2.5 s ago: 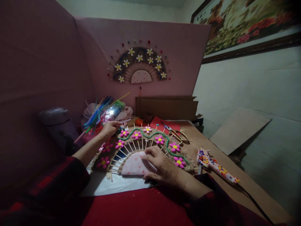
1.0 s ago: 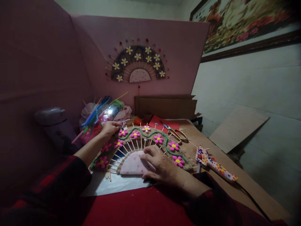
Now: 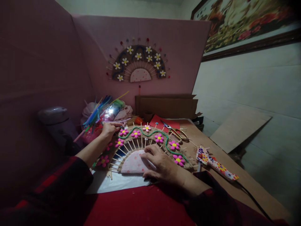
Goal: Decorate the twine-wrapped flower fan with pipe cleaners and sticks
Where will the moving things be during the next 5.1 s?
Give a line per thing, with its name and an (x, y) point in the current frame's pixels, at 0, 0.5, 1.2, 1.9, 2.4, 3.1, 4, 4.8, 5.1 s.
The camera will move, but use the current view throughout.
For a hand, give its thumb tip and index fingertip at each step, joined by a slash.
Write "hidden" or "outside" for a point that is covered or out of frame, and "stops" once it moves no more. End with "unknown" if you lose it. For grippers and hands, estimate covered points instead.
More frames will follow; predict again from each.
left hand: (123, 128)/(123, 125) (123, 127)/(123, 125) (120, 128)/(123, 124) (118, 131)/(123, 124) stops

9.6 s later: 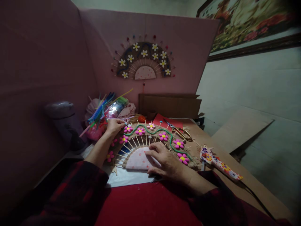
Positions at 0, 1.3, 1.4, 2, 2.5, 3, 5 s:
right hand: (148, 173)/(146, 154) (148, 173)/(145, 155) (148, 173)/(145, 155) (148, 174)/(145, 155) (148, 173)/(145, 155) (144, 157)/(144, 145) (204, 127)/(209, 132)

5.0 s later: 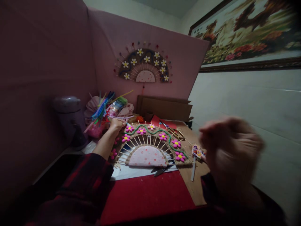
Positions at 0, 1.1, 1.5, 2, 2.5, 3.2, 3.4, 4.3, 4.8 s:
right hand: (204, 122)/(207, 126) (172, 125)/(173, 126) (171, 126)/(171, 126) (171, 129)/(173, 127) (170, 126)/(171, 126) (171, 126)/(171, 125) (171, 128)/(171, 127) (161, 135)/(162, 137) (160, 136)/(160, 138)

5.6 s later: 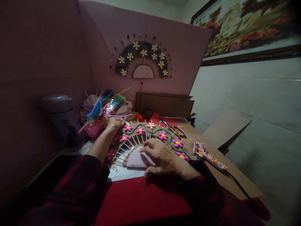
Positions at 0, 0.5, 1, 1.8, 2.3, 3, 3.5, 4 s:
right hand: (144, 177)/(142, 154) (142, 170)/(142, 155) (143, 170)/(141, 155) (142, 169)/(141, 156) stops

